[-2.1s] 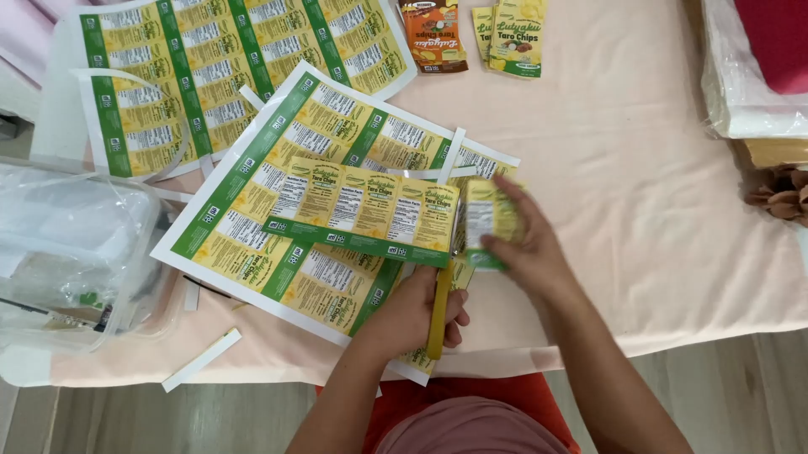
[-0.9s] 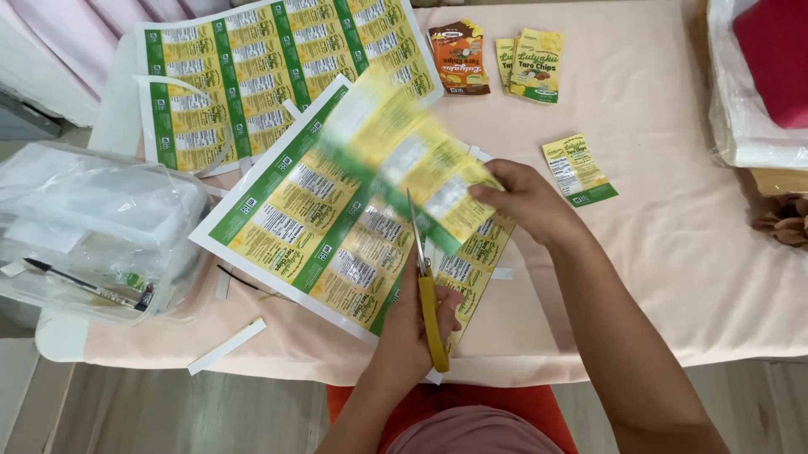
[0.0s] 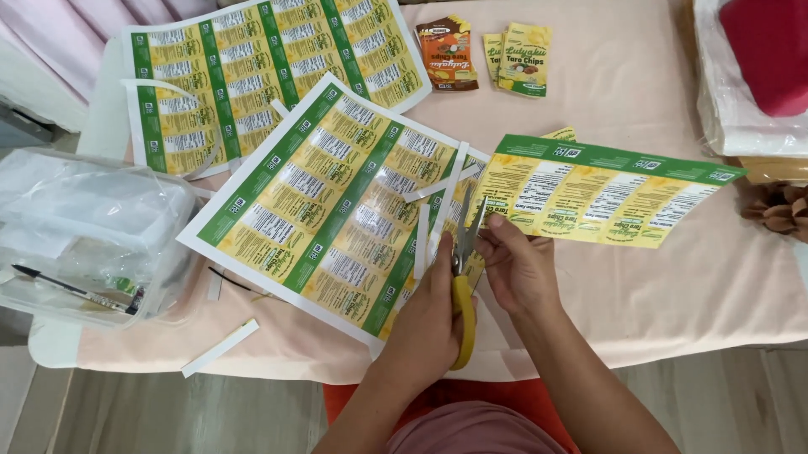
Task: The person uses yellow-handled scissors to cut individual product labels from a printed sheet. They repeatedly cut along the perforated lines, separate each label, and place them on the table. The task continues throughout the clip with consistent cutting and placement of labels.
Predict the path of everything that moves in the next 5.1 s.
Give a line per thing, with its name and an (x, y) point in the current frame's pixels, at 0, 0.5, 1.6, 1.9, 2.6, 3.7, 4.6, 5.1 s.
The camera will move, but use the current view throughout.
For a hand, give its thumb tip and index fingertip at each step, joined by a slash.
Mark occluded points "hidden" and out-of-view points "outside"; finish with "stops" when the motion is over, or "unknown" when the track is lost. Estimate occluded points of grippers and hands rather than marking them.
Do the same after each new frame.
yellow-handled scissors: (461, 277) (459, 274) (459, 278) (452, 270) (453, 270) (420, 259) (461, 308) (466, 292)
yellow and green label strip: (600, 192) (590, 193) (581, 191) (570, 204) (568, 204) (556, 170) (484, 140) (452, 163)
left hand: (478, 298)/(446, 231) (467, 303)/(442, 230) (467, 307)/(446, 235) (472, 291)/(439, 225) (472, 291)/(443, 228) (442, 279)/(447, 270) (479, 338)/(460, 266) (471, 326)/(453, 245)
right hand: (490, 219)/(500, 198) (487, 221)/(488, 211) (494, 217)/(501, 196) (480, 230)/(486, 224) (481, 233)/(487, 214) (484, 245)/(491, 220) (520, 191)/(544, 146) (498, 218)/(522, 169)

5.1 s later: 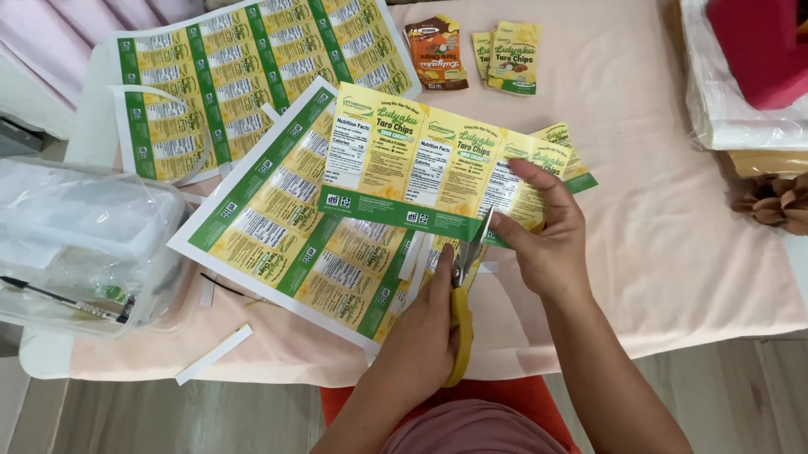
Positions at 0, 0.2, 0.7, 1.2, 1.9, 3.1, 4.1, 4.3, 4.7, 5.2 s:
yellow-handled scissors: (460, 293) (457, 292) (457, 292) (455, 292) (453, 285) (444, 273) (442, 281) (446, 289) (441, 285) (450, 280)
yellow and green label strip: (442, 164) (438, 170) (439, 171) (437, 173) (420, 206) (388, 228) (386, 232) (392, 237) (469, 102) (536, 180)
single yellow and green label: hidden hidden hidden hidden hidden (461, 219) (541, 137) stops
left hand: (465, 327)/(446, 246) (462, 328)/(445, 246) (458, 329)/(448, 247) (463, 316)/(448, 249) (466, 305)/(456, 267) (460, 293)/(457, 291) (466, 299)/(456, 289) (470, 308)/(459, 301) (462, 312)/(432, 246) (470, 300)/(434, 231)
right hand: (490, 218)/(513, 169) (488, 223)/(509, 171) (488, 221)/(511, 171) (483, 220)/(505, 172) (467, 243)/(490, 178) (452, 251)/(460, 196) (503, 174)/(513, 139) (410, 201)/(414, 178) (470, 149)/(486, 161) (474, 216)/(491, 189)

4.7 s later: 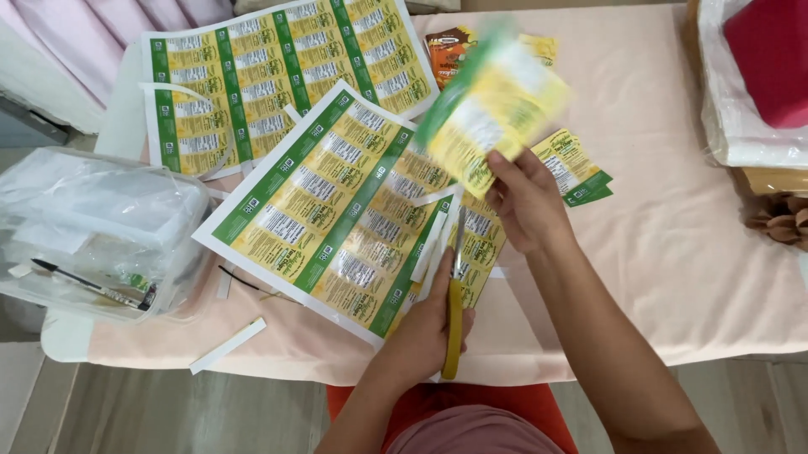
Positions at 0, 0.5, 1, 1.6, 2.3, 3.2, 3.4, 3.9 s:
yellow-handled scissors: (456, 285) (466, 280) (465, 279) (461, 277) (461, 274) (460, 271) (457, 263) (457, 261)
yellow and green label strip: (492, 107) (555, 186) (554, 193) (552, 196) (542, 206) (537, 210) (529, 216) (526, 221)
left hand: (476, 312)/(448, 247) (486, 300)/(452, 231) (482, 296)/(451, 230) (477, 299)/(450, 232) (479, 294)/(447, 227) (480, 294)/(448, 224) (473, 288)/(441, 221) (470, 286)/(438, 218)
right hand: (490, 154)/(504, 166) (492, 219)/(508, 193) (490, 224)/(507, 197) (489, 225)/(506, 199) (480, 237)/(499, 207) (479, 238)/(490, 215) (460, 239)/(472, 223) (457, 237)/(464, 232)

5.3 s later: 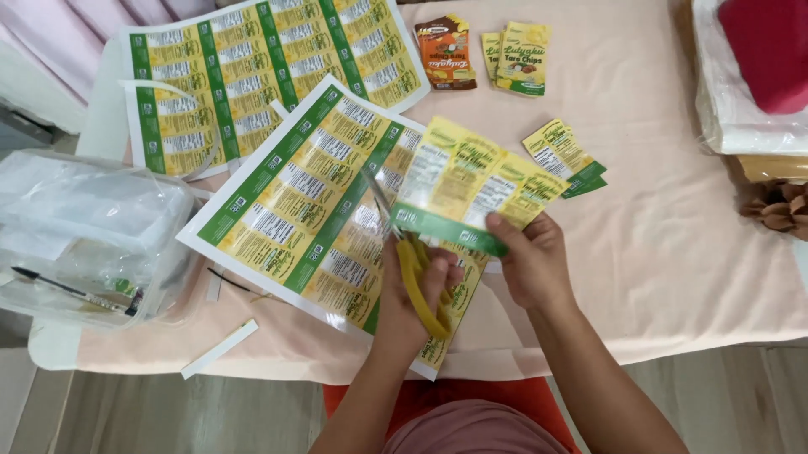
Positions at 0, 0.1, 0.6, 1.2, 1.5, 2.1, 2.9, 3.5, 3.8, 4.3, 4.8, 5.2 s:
yellow-handled scissors: (407, 255) (425, 276) (457, 288) (457, 288) (458, 288) (456, 288) (458, 288) (461, 281) (461, 281) (460, 279) (458, 276) (449, 280)
yellow and green label strip: (473, 187) (497, 168) (490, 179) (491, 184) (491, 184) (492, 185) (494, 182) (442, 200) (441, 201) (425, 223) (420, 223) (437, 229)
single yellow and green label: hidden hidden hidden hidden hidden hidden hidden (518, 207) (520, 207) (503, 219) (497, 220) (539, 176)
left hand: (443, 262)/(410, 223) (456, 286)/(433, 242) (458, 326)/(452, 245) (460, 324)/(452, 243) (460, 326)/(452, 245) (456, 324)/(454, 245) (456, 324)/(455, 248) (473, 304)/(463, 257) (472, 306)/(463, 260) (475, 298)/(464, 292) (469, 297)/(468, 303) (470, 305)/(448, 249)
right hand: (484, 212)/(493, 201) (506, 191)/(515, 181) (510, 203)/(514, 177) (513, 206)/(514, 179) (514, 207)/(516, 178) (516, 207)/(517, 178) (519, 199)/(514, 177) (503, 212)/(498, 194) (503, 212)/(498, 193) (485, 226)/(479, 213) (479, 227)/(474, 211) (533, 193)/(544, 165)

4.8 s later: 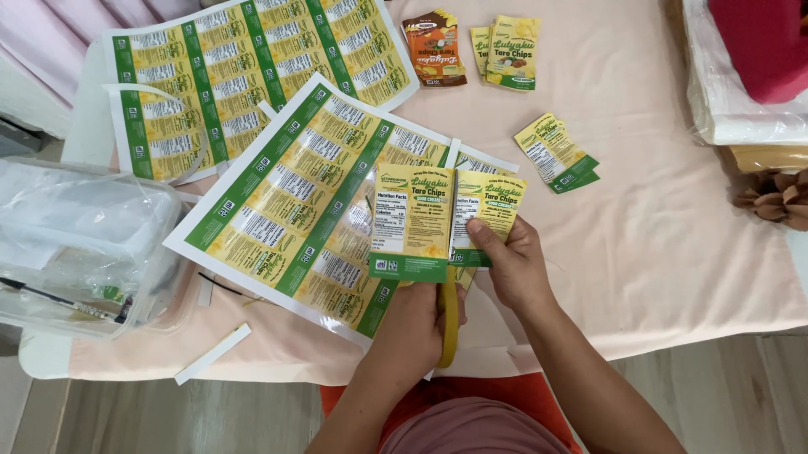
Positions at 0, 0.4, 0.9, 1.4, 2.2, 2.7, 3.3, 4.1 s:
yellow-handled scissors: (451, 275) (442, 279) (414, 277) (403, 275) (456, 286) stops
yellow and green label strip: (412, 222) (429, 228) (437, 227) (492, 167) (519, 186) (517, 185) (514, 188) (513, 216)
single yellow and green label: (486, 218) (530, 172) (558, 152) stops
left hand: (462, 296)/(461, 302) (463, 304)/(441, 247) (438, 295)/(401, 240) (430, 291)/(392, 233) (473, 309)/(442, 239) (471, 307)/(440, 237) (461, 320)/(440, 240) (447, 326)/(442, 244)
right hand: (471, 225)/(465, 209) (525, 189)/(536, 160) (433, 223)/(439, 182) (492, 194)/(488, 188) (493, 216)/(494, 192) (489, 214)/(491, 191) (489, 217)/(490, 194) (499, 192)/(515, 172)

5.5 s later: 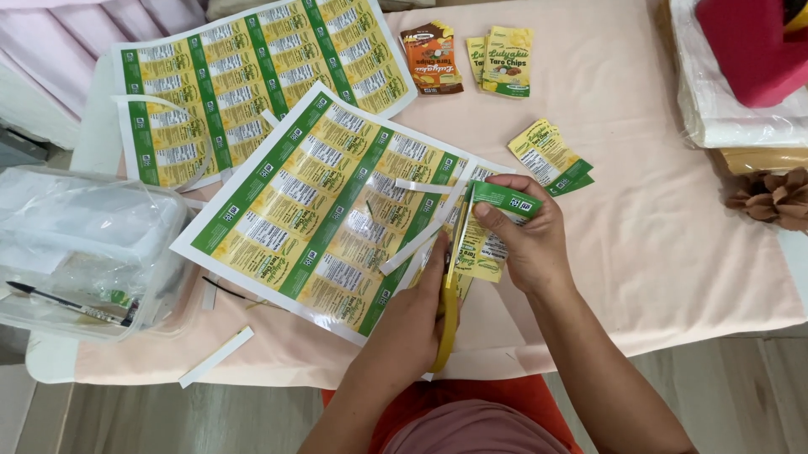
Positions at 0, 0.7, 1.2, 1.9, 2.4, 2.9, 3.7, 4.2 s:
yellow-handled scissors: (452, 279) (399, 252) (377, 257) (370, 256) (357, 286) (308, 314) (317, 265) (316, 265)
yellow and green label strip: (495, 230) (517, 190) (576, 142) (555, 151) (552, 161) stops
printed label sheet: (332, 222) (332, 222) (332, 222) (332, 222) (336, 240) (335, 235) (280, 199) (338, 127)
left hand: (462, 304)/(442, 231) (426, 262)/(398, 231) (398, 258)/(392, 223) (397, 259)/(384, 233) (379, 301)/(330, 245) (326, 340)/(282, 285) (348, 274)/(301, 241) (343, 269)/(299, 235)
right hand: (478, 208)/(493, 186) (522, 162)/(533, 139) (598, 152)/(616, 123) (549, 159)/(567, 129) (461, 222)/(478, 148) (461, 215)/(476, 146) (456, 128)/(452, 84) (595, 8)/outside

